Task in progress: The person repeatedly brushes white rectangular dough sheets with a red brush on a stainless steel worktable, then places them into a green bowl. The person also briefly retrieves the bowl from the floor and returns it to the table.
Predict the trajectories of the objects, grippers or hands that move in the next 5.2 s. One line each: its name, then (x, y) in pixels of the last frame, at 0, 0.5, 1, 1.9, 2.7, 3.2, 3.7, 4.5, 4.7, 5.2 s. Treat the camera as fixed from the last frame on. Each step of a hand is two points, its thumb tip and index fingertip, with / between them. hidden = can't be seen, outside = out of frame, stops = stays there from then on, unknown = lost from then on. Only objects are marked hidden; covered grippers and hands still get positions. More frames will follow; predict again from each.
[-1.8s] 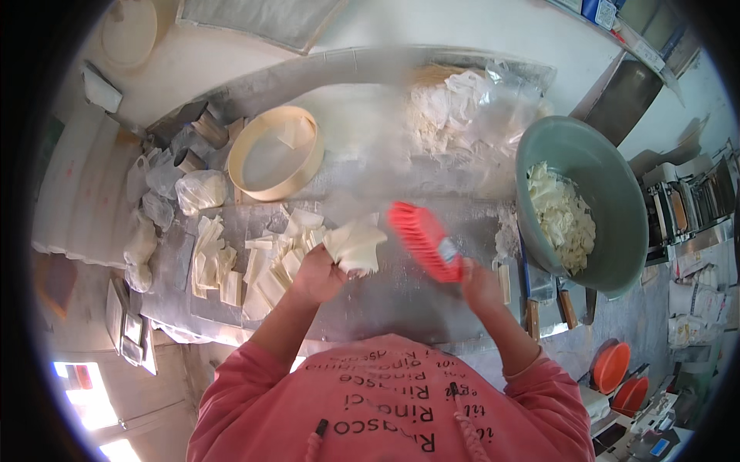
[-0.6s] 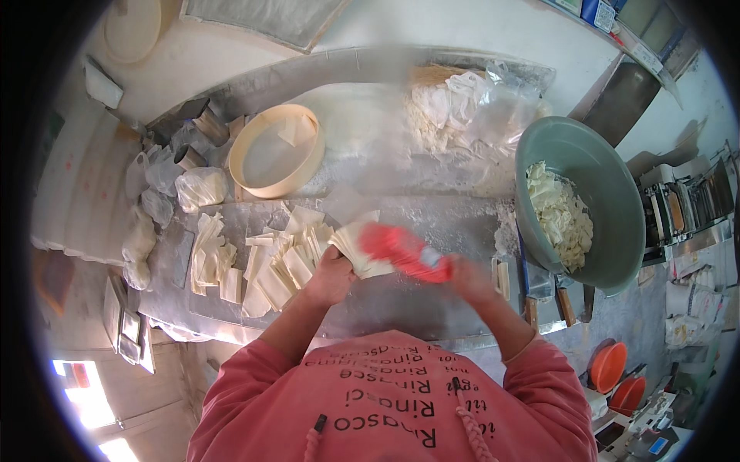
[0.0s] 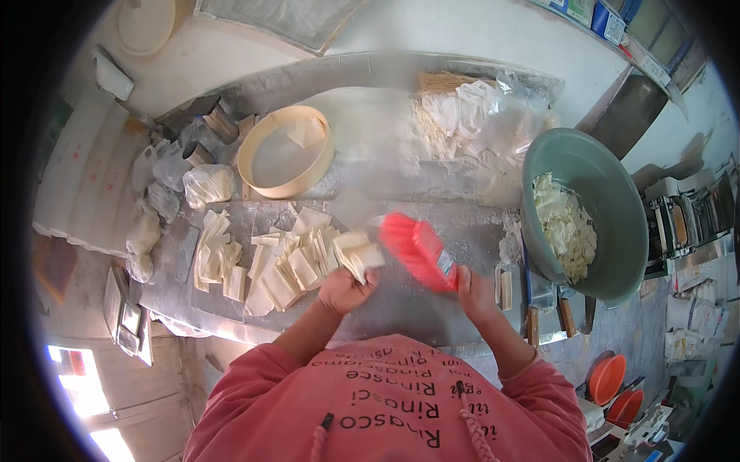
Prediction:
red hand brush: (421, 252) (413, 263) (417, 261) (426, 250) (429, 240) (385, 265) (437, 240) (384, 260) (461, 222) (395, 217)
stack of white dough sheets: (358, 254) (360, 256) (342, 247) (364, 264) (354, 252) (368, 284) (355, 253) (359, 250) (361, 249) (381, 285)
left hand: (348, 255)/(363, 246) (356, 263)/(368, 253) (343, 246)/(355, 239) (357, 270)/(363, 252) (359, 264)/(368, 247) (362, 277)/(366, 256) (354, 270)/(363, 251) (348, 254)/(359, 245) (342, 255)/(351, 243) (387, 256)/(389, 235)
right hand: (460, 274)/(456, 277) (448, 277)/(445, 281) (451, 281)/(447, 285) (456, 267)/(455, 272) (456, 262)/(458, 266) (448, 271)/(449, 278) (458, 258)/(461, 265) (451, 262)/(452, 267) (467, 251)/(460, 253) (391, 275)/(391, 242)

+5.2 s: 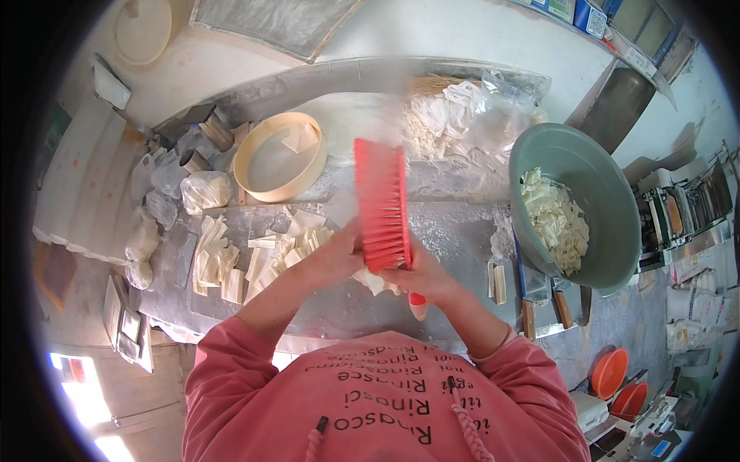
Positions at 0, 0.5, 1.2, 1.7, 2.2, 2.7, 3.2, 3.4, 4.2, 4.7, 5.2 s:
red hand brush: (385, 214) (440, 221) (438, 234) (440, 258) (406, 258) (424, 238) (385, 273) (398, 253) (403, 252) (417, 292) (439, 298)
stack of white dough sheets: (375, 281) (388, 248) (344, 252) (355, 263) (360, 268) (338, 248) (347, 276) (349, 265) (357, 257) (537, 173) hidden
left hand: (379, 252)/(381, 232) (377, 261)/(383, 253) (336, 247)/(347, 233) (357, 271)/(362, 258) (364, 276)/(368, 260) (335, 249)/(352, 241) (348, 262)/(367, 258) (365, 283)/(370, 270) (348, 260)/(362, 252) (519, 192)/(518, 169) (271, 249)/(268, 246)
right hand: (383, 269)/(382, 238) (403, 243)/(406, 239) (450, 268)/(453, 262) (444, 285)/(456, 273) (437, 282)/(446, 271) (449, 279)/(457, 266) (437, 294)/(445, 283) (433, 289)/(439, 276) (439, 283)/(447, 274) (433, 319)/(446, 312) (455, 325)/(465, 319)

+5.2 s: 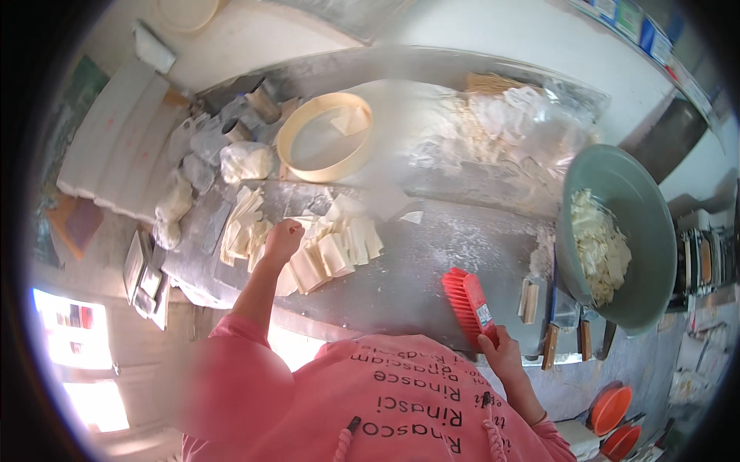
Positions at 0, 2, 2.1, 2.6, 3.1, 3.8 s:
red hand brush: (468, 306) (411, 262) (450, 265) (414, 276) (459, 258) (430, 252)
stack of white dough strips: (334, 254) (373, 256) (397, 263) (396, 293) (376, 256) (378, 248)
left hand: (306, 229)/(303, 226) (368, 232)/(386, 235) (380, 244)/(392, 248) (388, 259)/(397, 258) (380, 251)/(389, 242) (382, 240)/(384, 229)
right hand: (479, 337)/(489, 332) (447, 307)/(456, 300) (457, 298)/(468, 295) (458, 304)/(466, 294) (473, 301)/(489, 295) (467, 303)/(480, 290)

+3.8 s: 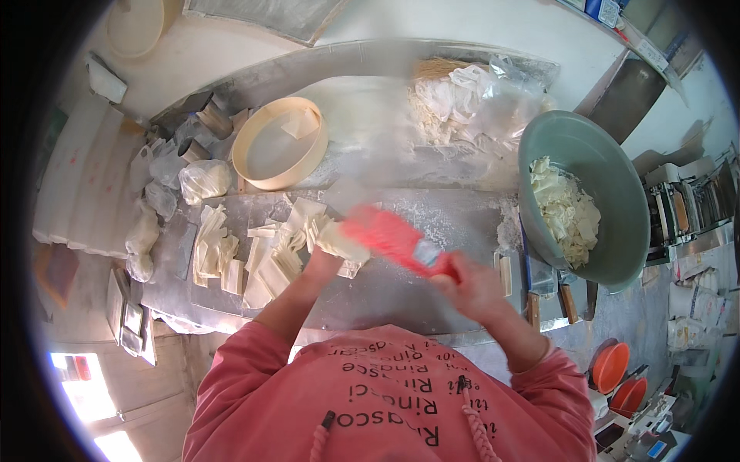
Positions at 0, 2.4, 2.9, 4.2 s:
red hand brush: (394, 240) (446, 242) (439, 258) (441, 225)
stack of white dough strips: (342, 245) (320, 242) (353, 248) (357, 261)
left hand: (345, 236)/(346, 225) (311, 231)/(328, 220) (356, 240)/(368, 238) (362, 239)/(349, 229)
right hand: (439, 285)/(450, 270) (455, 273)/(465, 267) (449, 285)/(465, 277) (446, 270)/(454, 256)

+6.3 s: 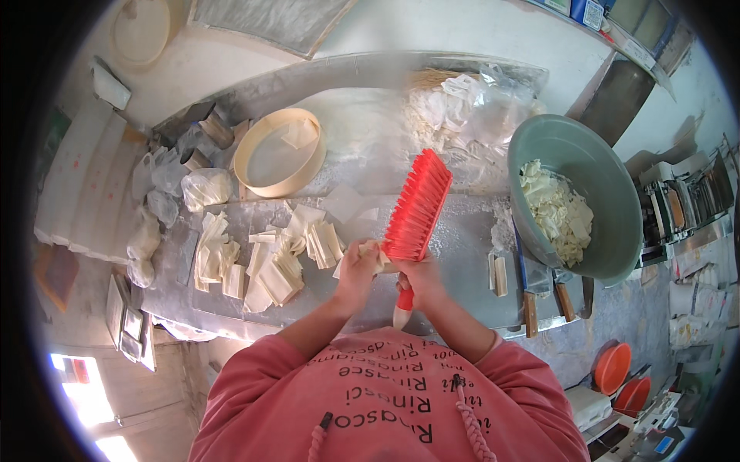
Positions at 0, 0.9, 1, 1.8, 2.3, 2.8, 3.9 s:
red hand brush: (416, 214) (411, 247) (396, 258) (435, 277) (517, 300) (518, 315) (469, 282)
stack of white dough strips: (372, 258) (357, 252) (369, 261) (379, 210) hidden hidden hidden
small bundle of narrow dough strips: (497, 274) (497, 274) (497, 274) (497, 274) (497, 274) (488, 283) (367, 283)
left hand: (376, 254)/(374, 244) (382, 281)/(381, 263) (379, 282)/(382, 262) (374, 203)/(374, 200) (486, 243)/(497, 231) (475, 282)/(480, 273) (357, 285)/(357, 276)
right hand: (394, 252)/(402, 249) (441, 276)/(452, 261) (433, 285)/(442, 269) (456, 305)/(473, 293) (512, 332)/(523, 333) (507, 343)/(519, 344) (471, 314)/(484, 315)

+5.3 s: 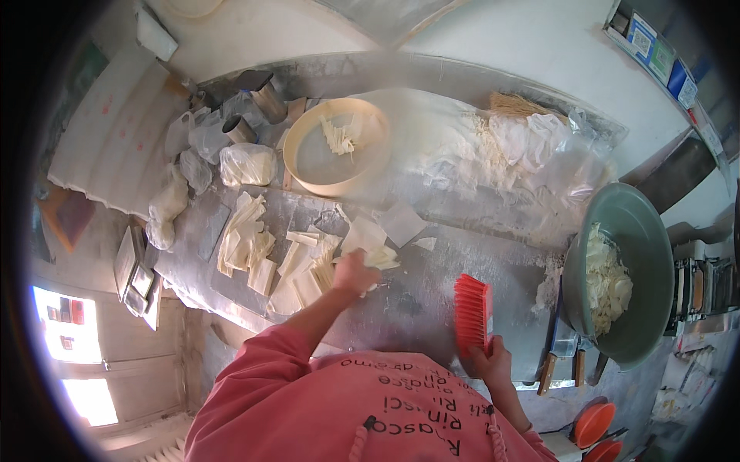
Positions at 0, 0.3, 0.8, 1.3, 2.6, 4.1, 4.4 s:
red hand brush: (473, 318) (471, 315) (457, 314) (460, 298) (406, 309) (499, 281) (496, 305)
bunch of white dough offcuts: (376, 256) (315, 140) (328, 146) stops
flat square dough sheets: (363, 234) (363, 234) (373, 244) (406, 293) (428, 299) (417, 322) hidden
left hand: (375, 270)/(365, 257) (319, 161)/(294, 144) (360, 246)/(353, 242) (396, 292)/(400, 272) (392, 284)/(417, 282) (382, 278)/(417, 278) unknown
right hand: (473, 347)/(486, 348) (470, 345)/(485, 344) (460, 344)/(475, 340) (471, 325)/(477, 318) (439, 335)/(454, 322) (497, 316)/(515, 300) (487, 324)/(497, 312)

